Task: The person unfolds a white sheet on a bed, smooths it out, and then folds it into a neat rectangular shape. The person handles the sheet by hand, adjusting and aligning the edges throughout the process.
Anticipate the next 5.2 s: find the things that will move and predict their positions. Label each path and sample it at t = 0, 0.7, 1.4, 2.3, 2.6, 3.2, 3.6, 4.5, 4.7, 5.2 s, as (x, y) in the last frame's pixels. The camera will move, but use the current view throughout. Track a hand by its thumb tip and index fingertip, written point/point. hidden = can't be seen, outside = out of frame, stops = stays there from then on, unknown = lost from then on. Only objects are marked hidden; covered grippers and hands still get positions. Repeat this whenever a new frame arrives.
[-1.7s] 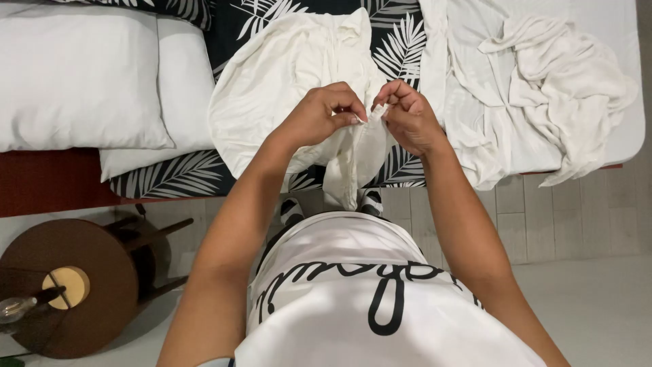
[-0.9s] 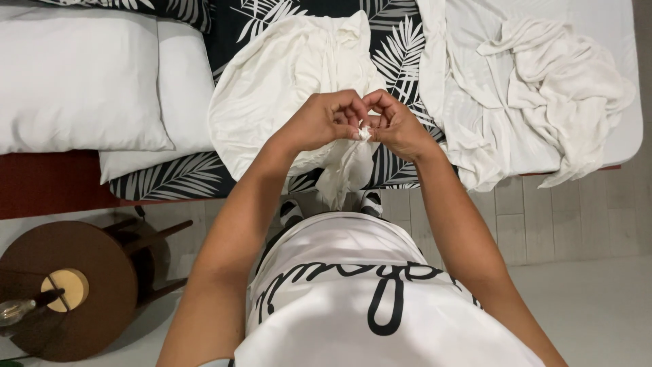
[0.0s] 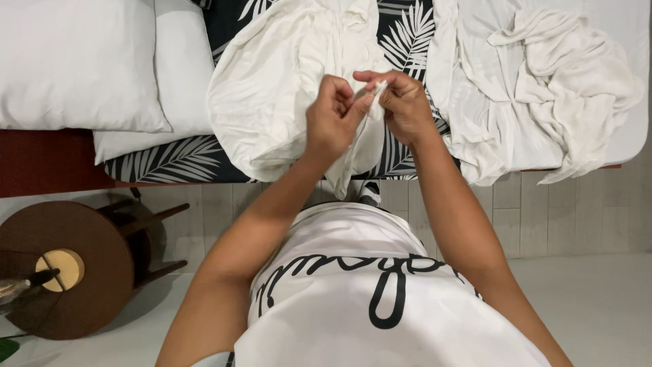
white sheet: (290, 87) (335, 84) (292, 97) (353, 102) (344, 95) (346, 101) (347, 103) (346, 109) (353, 110) (318, 78)
left hand: (372, 104)/(350, 101) (300, 119)/(294, 98) (348, 113)/(356, 111) (279, 170)/(288, 165) (236, 140)/(247, 126) (235, 150)/(233, 134) (233, 163)/(244, 137) (237, 142)/(237, 128) (250, 144)/(249, 128) (367, 137)/(378, 113)
right hand: (376, 89)/(372, 87) (507, 24)/(508, 25) (350, 84)/(342, 86) (536, 17)/(534, 20) (538, 38)/(532, 37) (541, 65)/(537, 65) (543, 68)/(541, 68) (540, 78)/(538, 75) (555, 91)/(552, 86) (379, 142)/(378, 114)

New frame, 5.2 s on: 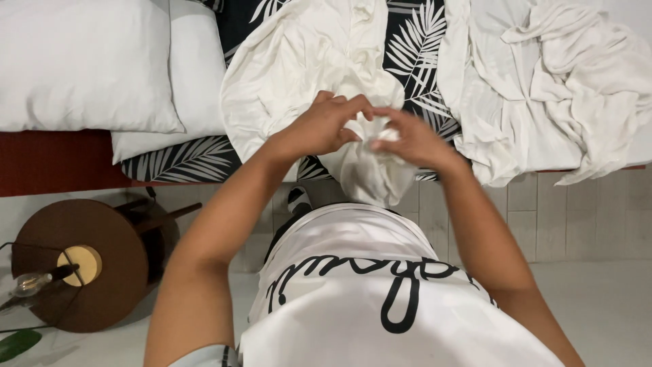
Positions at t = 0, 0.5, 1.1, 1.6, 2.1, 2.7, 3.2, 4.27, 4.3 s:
white sheet: (306, 82) (312, 87) (310, 90) (310, 88) (343, 106) (348, 111) (363, 121) (371, 151) (370, 154)
left hand: (356, 140)/(366, 117) (362, 140)/(360, 129) (349, 162)/(343, 153) (346, 161)/(348, 151) (260, 159)/(248, 146) (240, 119)/(226, 105) (279, 176)/(279, 157) (325, 190)/(326, 181) (338, 185)/(339, 177)
right hand: (370, 145)/(370, 116) (377, 133)/(367, 136) (378, 147)/(371, 158) (366, 167)/(367, 171) (615, 87)/(591, 86) (608, 126)/(585, 121) (642, 121)/(620, 115) (597, 201)/(564, 217) (589, 210)/(555, 229)

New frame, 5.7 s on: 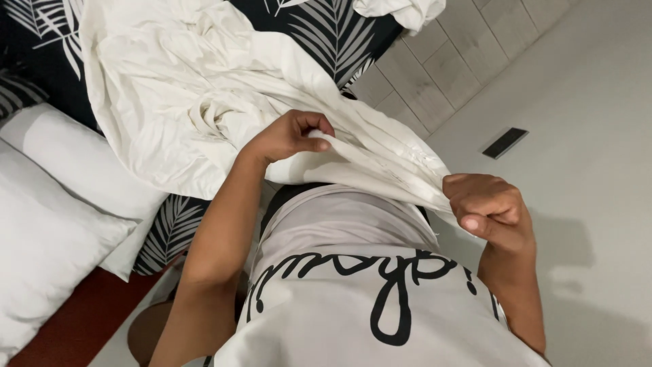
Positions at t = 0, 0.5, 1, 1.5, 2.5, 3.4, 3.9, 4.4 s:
white sheet: (239, 107) (226, 109) (228, 108) (228, 110) (169, 135) (185, 105) (269, 72) (253, 82)
left hand: (330, 151)/(327, 142) (361, 147)/(364, 136) (361, 149)/(365, 137) (350, 137)/(350, 129) (278, 123)/(255, 109) (276, 135)/(273, 112) (88, 160)/(77, 144) (154, 199)/(138, 191)
right hand: (463, 231)/(489, 226) (440, 250)/(472, 242) (432, 250)/(470, 242) (428, 246)/(466, 245) (445, 134)/(445, 141) (440, 43)/(438, 38) outside outside

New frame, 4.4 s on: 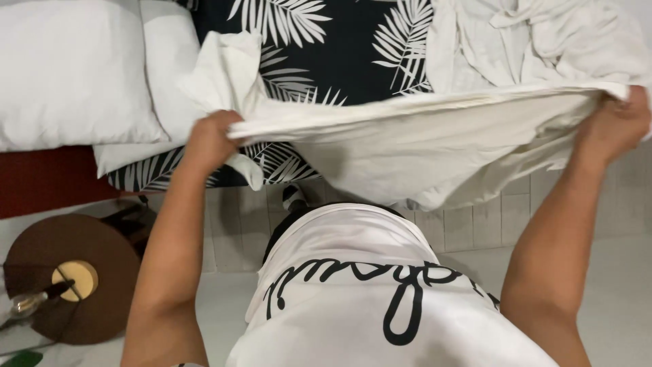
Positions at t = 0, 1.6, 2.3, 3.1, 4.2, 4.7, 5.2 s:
white sheet: (392, 138) outside (344, 62) (391, 40) (410, 17) (438, 62) (422, 23)
left hand: (244, 139)/(243, 124) outside (239, 132)/(242, 127) (469, 127)/(477, 120) (522, 6)/outside unknown

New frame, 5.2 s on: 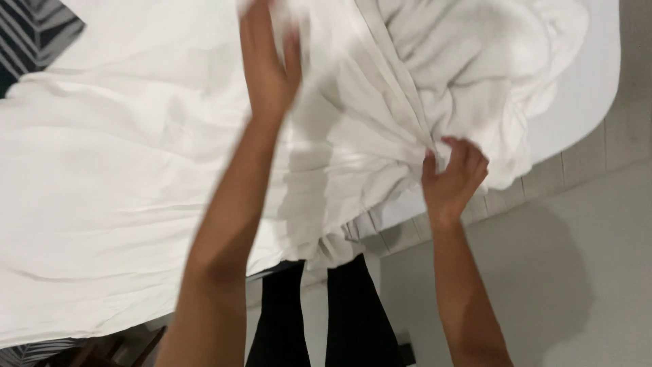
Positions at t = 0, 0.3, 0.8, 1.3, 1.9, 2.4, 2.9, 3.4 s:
white sheet: (199, 163) (201, 173) (215, 189) (175, 177) (166, 168) (178, 166) (177, 184) (208, 181)
crumpled white towel: (479, 76) (479, 76) (447, 93) outside outside outside hidden hidden
left hand: (291, 30)/outside (350, 231)/(343, 201) (350, 149)/(294, 103) (334, 156)/(286, 114) (334, 155)/(289, 115) (339, 154)/(289, 112) (343, 152)/(289, 113) (344, 164)/(321, 138)
right hand: (421, 157)/(435, 144) (369, 119)/(389, 88) (445, 105)/(522, 71) outside (341, 43)/(406, 30) outside (382, 140)/(406, 117) (442, 173)/(452, 178)

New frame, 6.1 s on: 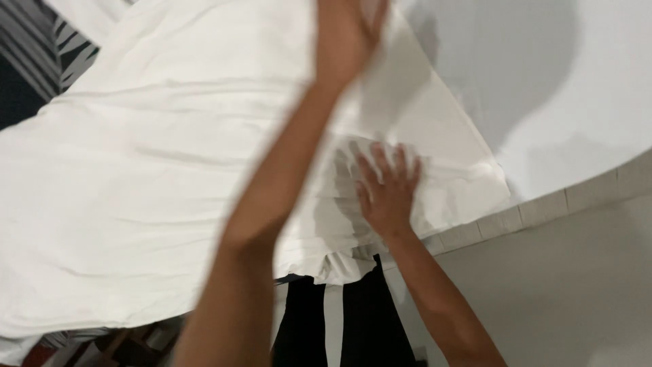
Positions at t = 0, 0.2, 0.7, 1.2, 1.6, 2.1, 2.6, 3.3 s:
white sheet: (219, 163) (213, 175) (200, 215) (181, 232) (162, 251) (150, 259) (167, 246) (152, 243)
left hand: (385, 27)/outside (380, 149)/(371, 118) (135, 267)/(113, 271) (169, 297)/(148, 291) (107, 329)/(94, 332) (54, 349)/(53, 350) (50, 347)/(53, 346) (61, 354)/(63, 355)
right hand: (358, 182)/(363, 153) (358, 137)/(368, 104) (354, 126)/(371, 94) (281, 242)/(282, 211) (225, 295)/(208, 275) (223, 301)/(193, 285) (333, 244)/(317, 227) (314, 275)/(283, 251)

